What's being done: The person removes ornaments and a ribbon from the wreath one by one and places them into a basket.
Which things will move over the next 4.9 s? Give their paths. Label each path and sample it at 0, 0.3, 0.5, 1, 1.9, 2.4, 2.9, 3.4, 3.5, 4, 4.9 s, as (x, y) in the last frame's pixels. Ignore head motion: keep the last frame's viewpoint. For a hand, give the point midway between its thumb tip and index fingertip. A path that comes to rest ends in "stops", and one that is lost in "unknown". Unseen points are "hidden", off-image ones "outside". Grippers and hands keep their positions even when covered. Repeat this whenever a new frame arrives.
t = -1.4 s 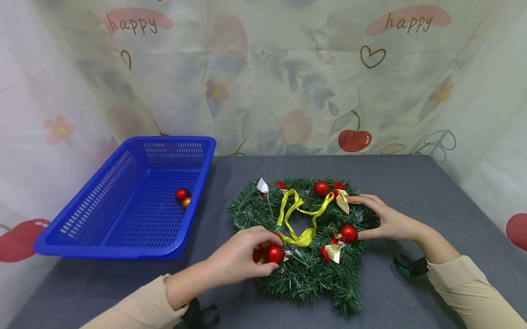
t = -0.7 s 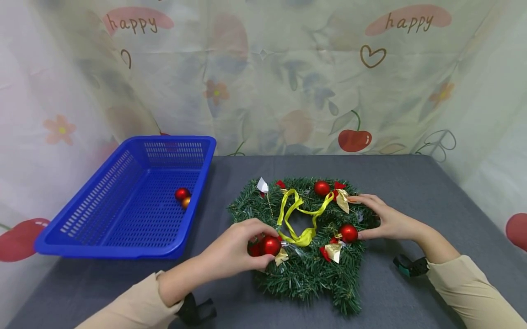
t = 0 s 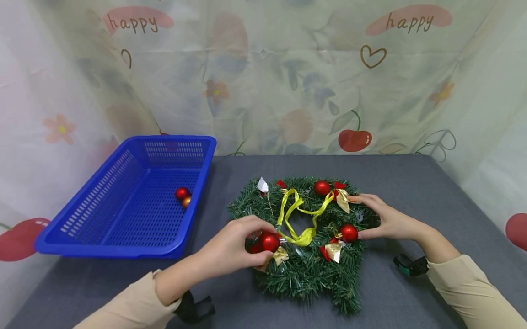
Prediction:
red ball ornament: (270, 242) (269, 240) (268, 238) (264, 232) (252, 216) (241, 205) (233, 197) (218, 183) (214, 181) (200, 171) (178, 162)
left hand: (274, 240) (274, 239) (272, 237) (269, 231) (256, 215) (247, 205) (239, 196) (223, 183) (219, 181) (207, 171) (185, 162)

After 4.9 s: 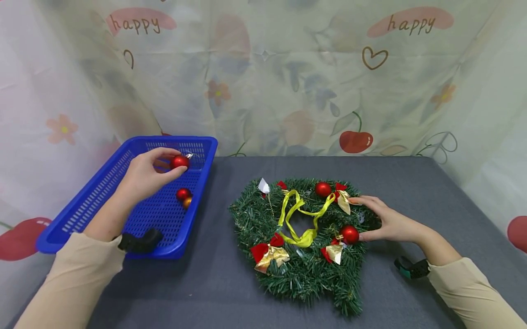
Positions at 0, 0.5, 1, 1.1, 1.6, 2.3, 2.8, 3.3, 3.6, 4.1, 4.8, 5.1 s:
red ball ornament: (179, 163) (174, 163) (177, 163) (177, 163) (182, 168) (187, 178) (190, 183) (191, 185) stops
left hand: (186, 163) (182, 162) (183, 163) (183, 163) (187, 167) (192, 178) (195, 182) (196, 185) (196, 184) (193, 171) (228, 163) (246, 172)

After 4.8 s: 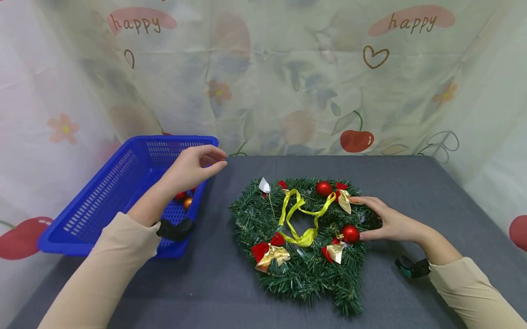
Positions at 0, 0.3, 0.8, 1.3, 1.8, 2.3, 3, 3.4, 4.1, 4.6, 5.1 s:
red ball ornament: (324, 189) (324, 189) (324, 189) (324, 189) (324, 189) (324, 189) (324, 188) (323, 187) (314, 184) (311, 182) (309, 183)
left hand: (228, 162) (247, 172) (278, 197) (297, 201) (308, 187) (318, 184) (324, 187) (322, 187) (314, 183) (311, 182) (309, 182)

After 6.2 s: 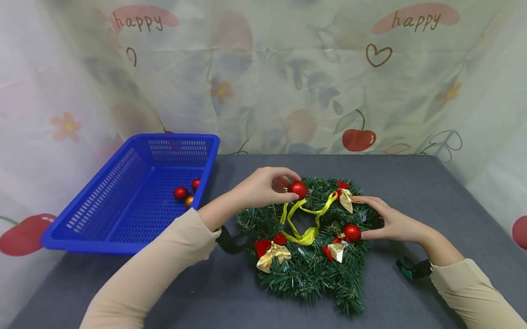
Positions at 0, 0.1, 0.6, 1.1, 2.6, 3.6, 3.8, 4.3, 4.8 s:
red ball ornament: (298, 190) (294, 189) (275, 184) (249, 171) (186, 157) (186, 168) (186, 172) (187, 180) (189, 183)
left hand: (298, 189) (294, 189) (275, 183) (250, 170) (188, 155) (190, 167) (190, 172) (190, 178) (190, 180)

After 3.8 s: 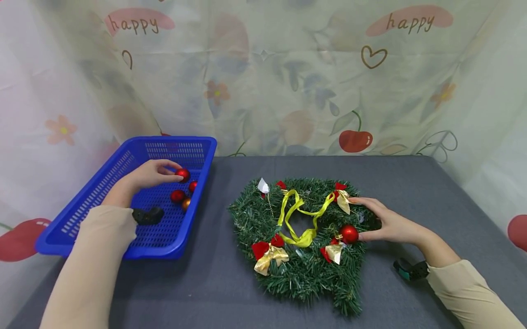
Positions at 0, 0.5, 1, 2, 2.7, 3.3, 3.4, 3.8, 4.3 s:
red ball ornament: (183, 175) (184, 182) (185, 186) (189, 196) stops
left hand: (186, 174) (187, 180) (187, 182) (209, 162) (263, 195) (261, 201) (260, 202) (260, 207) (259, 219)

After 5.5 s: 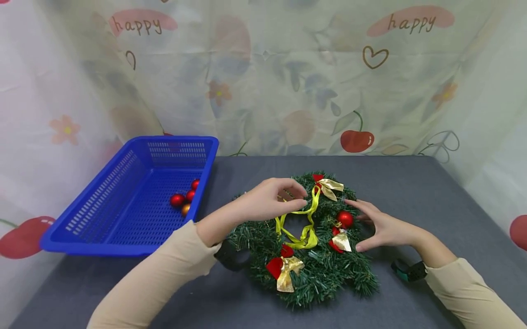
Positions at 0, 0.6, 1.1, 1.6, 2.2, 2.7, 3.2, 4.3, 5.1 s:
red ball ornament: (346, 219) (346, 219) (344, 218) (344, 219) (344, 212) (335, 204) (322, 196) (299, 192) (265, 175)
left hand: (304, 201) (344, 203) (348, 215) (346, 217) (345, 211) (336, 203) (325, 197) (301, 194) (268, 175)

